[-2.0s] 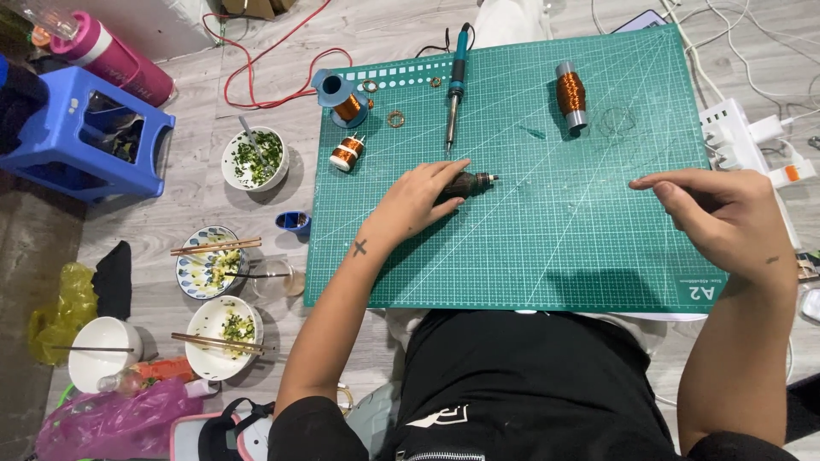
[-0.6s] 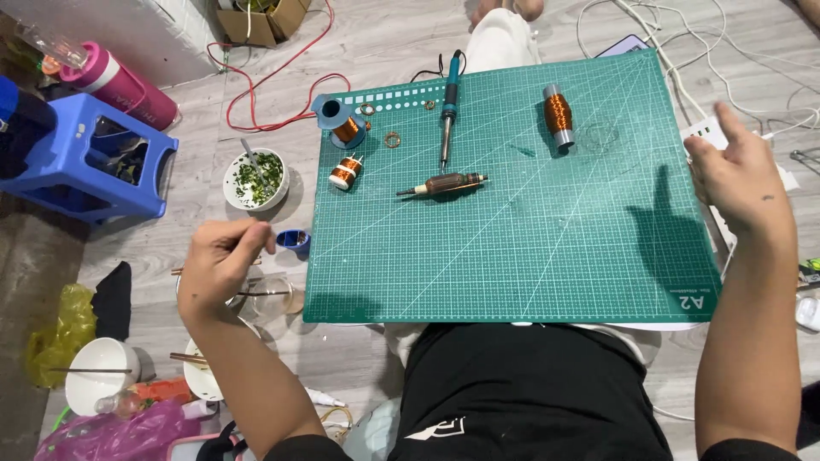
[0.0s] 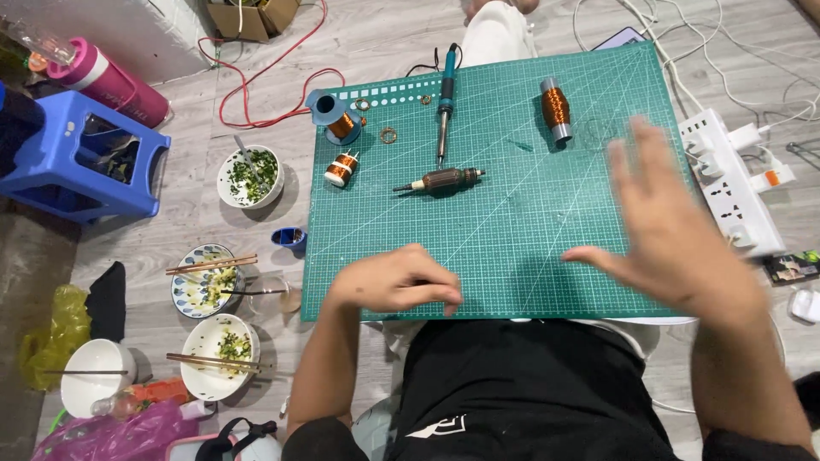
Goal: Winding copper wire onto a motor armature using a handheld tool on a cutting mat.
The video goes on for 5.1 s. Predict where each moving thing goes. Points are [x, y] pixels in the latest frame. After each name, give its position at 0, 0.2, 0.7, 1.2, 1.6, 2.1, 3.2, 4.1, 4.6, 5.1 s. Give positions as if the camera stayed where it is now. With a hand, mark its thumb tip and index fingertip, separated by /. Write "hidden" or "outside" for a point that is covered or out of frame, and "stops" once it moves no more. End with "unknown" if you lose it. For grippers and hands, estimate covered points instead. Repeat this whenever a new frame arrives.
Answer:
dark brown motor armature: [443, 181] [443, 181] [443, 181] [443, 181] [448, 188] [469, 200] [485, 209] [481, 198] [497, 202] [493, 201]
left hand: [453, 298]/[446, 313] [495, 285]/[502, 284] [443, 241]/[437, 264] [469, 205]/[473, 202] [442, 205]/[435, 181] [470, 211]/[466, 192] [470, 223]/[467, 198] [469, 213]/[471, 185] [488, 216]/[485, 186] [484, 210]/[482, 189]
right hand: [568, 251]/[609, 138] [499, 297]/[482, 231] [543, 250]/[522, 252] [520, 226]/[513, 217] [507, 182]/[502, 183] [499, 204]/[499, 198] [491, 194]/[495, 195] [500, 201]/[494, 203] [507, 188]/[502, 189] [516, 193]/[509, 199]

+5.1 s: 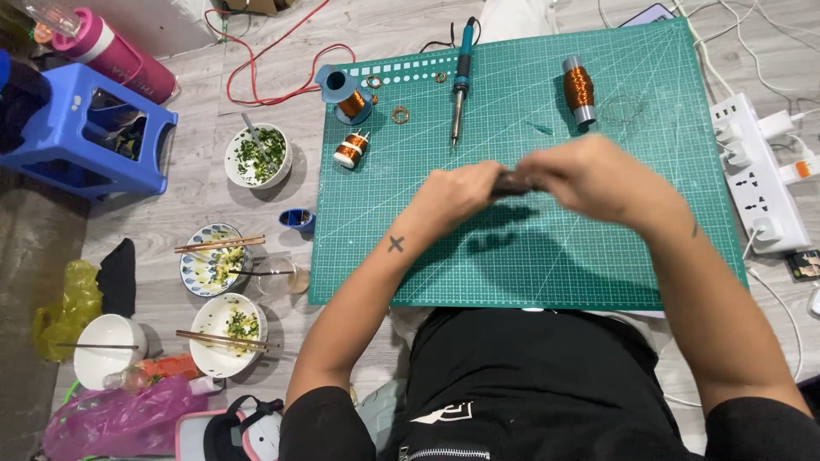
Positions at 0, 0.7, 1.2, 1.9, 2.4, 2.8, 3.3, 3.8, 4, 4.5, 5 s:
dark brown motor armature: [509, 183] [527, 237] [527, 246] [508, 215] [510, 221] [516, 256] [516, 267] [504, 227] [511, 255] [499, 157] [470, 120]
thin loose copper wire: [623, 110] [627, 129] [626, 141] [619, 155] [606, 185] hidden hidden hidden hidden [574, 203] [538, 163]
left hand: [499, 192]/[497, 170] [506, 239]/[511, 217] [508, 236]/[505, 223] [489, 221]/[489, 198] [498, 231]/[493, 205] [498, 260]/[505, 233] [499, 267]/[508, 242] [485, 232]/[494, 210] [494, 257]/[515, 224] [502, 184]/[511, 154] [480, 144]/[489, 119]
right hand: [534, 174]/[527, 181] [531, 194]/[528, 207] [535, 209]/[529, 217] [524, 247]/[514, 253] [530, 244]/[530, 254] [526, 226]/[520, 239] [534, 230]/[529, 238] [538, 227]/[551, 237] [538, 214]/[543, 222] [562, 173]/[529, 167] [563, 201]/[560, 136]

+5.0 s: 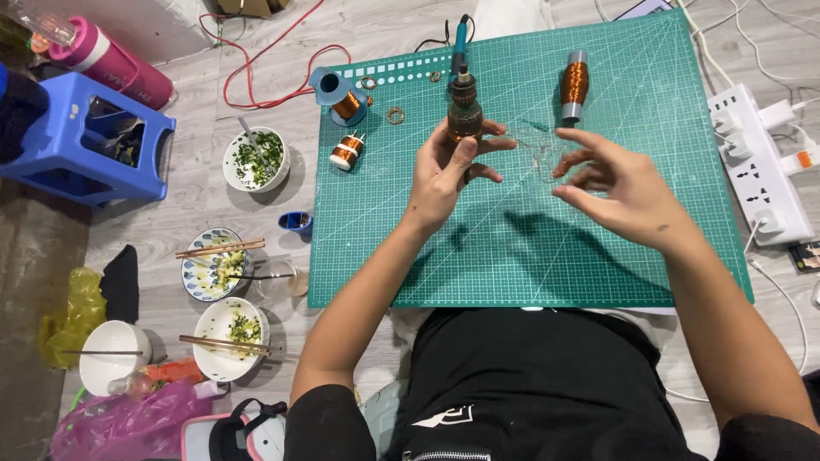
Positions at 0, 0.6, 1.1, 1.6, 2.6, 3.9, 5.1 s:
dark brown motor armature: [465, 118] [408, 107] [434, 113] [421, 128] [180, 145] [372, 123] [142, 137]
thin loose copper wire: [536, 160] [499, 139] [482, 194] [481, 213] [541, 192] hidden hidden
left hand: [476, 141]/[485, 117] [409, 113]/[426, 102] [427, 124]/[451, 110] [413, 131]/[438, 124] [174, 153]/[189, 136] [367, 137]/[391, 117] [134, 146]/[151, 130]
right hand: [561, 197]/[557, 132] [734, 234]/[708, 230] [576, 177]/[573, 162] [532, 190]/[511, 170] [807, 92]/[793, 74] [461, 200]/[442, 186] unknown

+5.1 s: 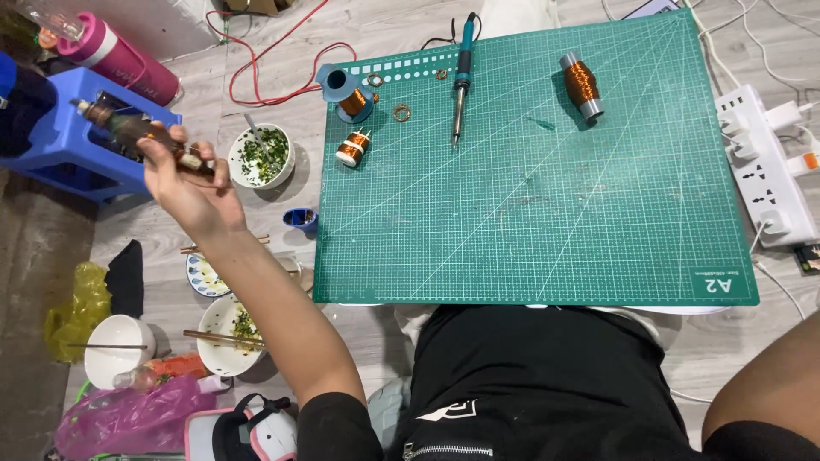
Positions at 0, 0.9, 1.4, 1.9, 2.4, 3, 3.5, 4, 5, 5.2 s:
dark brown motor armature: [146, 136] [364, 119] [441, 149] [540, 268] [531, 281] [526, 269] [522, 242] [529, 248] [474, 127] [469, 125]
thin loose copper wire: hidden hidden [491, 219] [673, 171] hidden hidden [646, 169] [595, 152] [513, 125] [513, 124]
left hand: [139, 144]/[155, 128] [377, 133]/[378, 103] [448, 167]/[438, 141] [506, 242]/[513, 238] [509, 271]/[514, 256] [502, 263]/[519, 236] [503, 249]/[516, 211] [525, 258]/[538, 223] [458, 111]/[491, 120] [450, 108]/[484, 115]

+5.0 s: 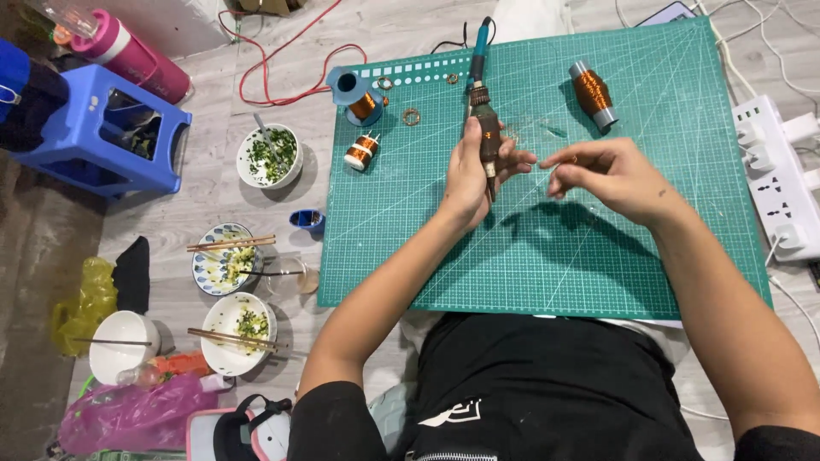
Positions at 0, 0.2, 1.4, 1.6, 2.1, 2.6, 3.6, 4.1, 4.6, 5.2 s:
dark brown motor armature: [486, 134] [481, 132] [488, 137] [488, 140] [492, 140] [521, 157] [501, 151] [480, 141] [510, 152] [503, 157]
thin loose copper wire: [525, 133] [525, 132] [530, 130] [532, 134] [529, 141] [559, 165] [599, 147] [540, 127] [568, 143] [529, 172]
left hand: [470, 119]/[503, 128] [462, 115]/[496, 123] [480, 122]/[506, 134] [478, 123]/[502, 139] [482, 127]/[508, 139] [516, 150]/[532, 163] [489, 134]/[514, 146] [465, 126]/[495, 133] [500, 139]/[525, 152] [484, 139]/[514, 152]
right hand: [558, 175]/[543, 166] [575, 148]/[550, 152] [771, 66]/[747, 65] [777, 77]/[765, 60] [680, 95]/[668, 86] [595, 154]/[616, 171] [713, 90]/[707, 66] [645, 122]/[658, 82] [612, 135]/[628, 86] [539, 167]/[535, 163]

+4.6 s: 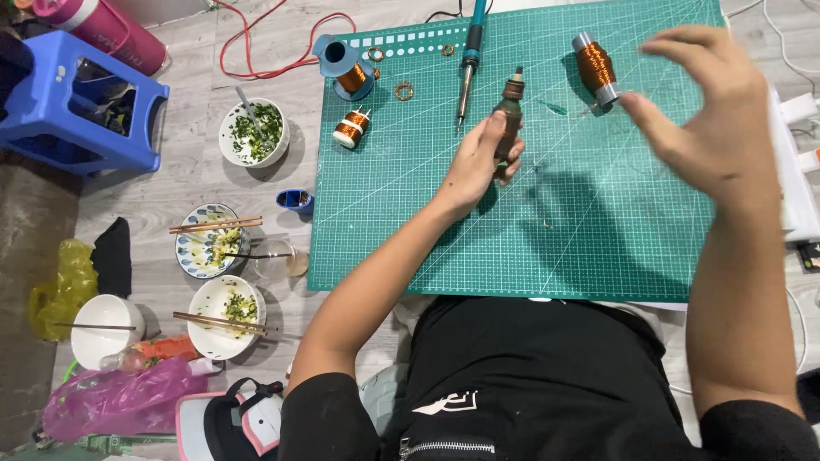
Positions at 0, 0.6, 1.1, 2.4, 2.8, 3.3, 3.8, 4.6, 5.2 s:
dark brown motor armature: [507, 128] [500, 133] [505, 128] [495, 138] [494, 137] [452, 151] [464, 150] [485, 146] [472, 148]
thin loose copper wire: [570, 118] [527, 149] [535, 159] hidden hidden [502, 189] [510, 163] [533, 106] [533, 136]
left hand: [498, 113]/[523, 128] [481, 113]/[511, 128] [490, 124]/[510, 111] [495, 153]/[478, 145] [498, 152]/[477, 147] [449, 175]/[438, 171] [467, 153]/[476, 124] [494, 153]/[490, 142] [486, 144]/[489, 135]
right hand: [618, 109]/[638, 55] [538, 144]/[534, 139] [546, 148]/[542, 142] [527, 170]/[537, 173] [526, 174]/[534, 171] [499, 207]/[507, 170] [552, 164]/[541, 142] [580, 125]/[579, 90] [596, 119]/[584, 111]

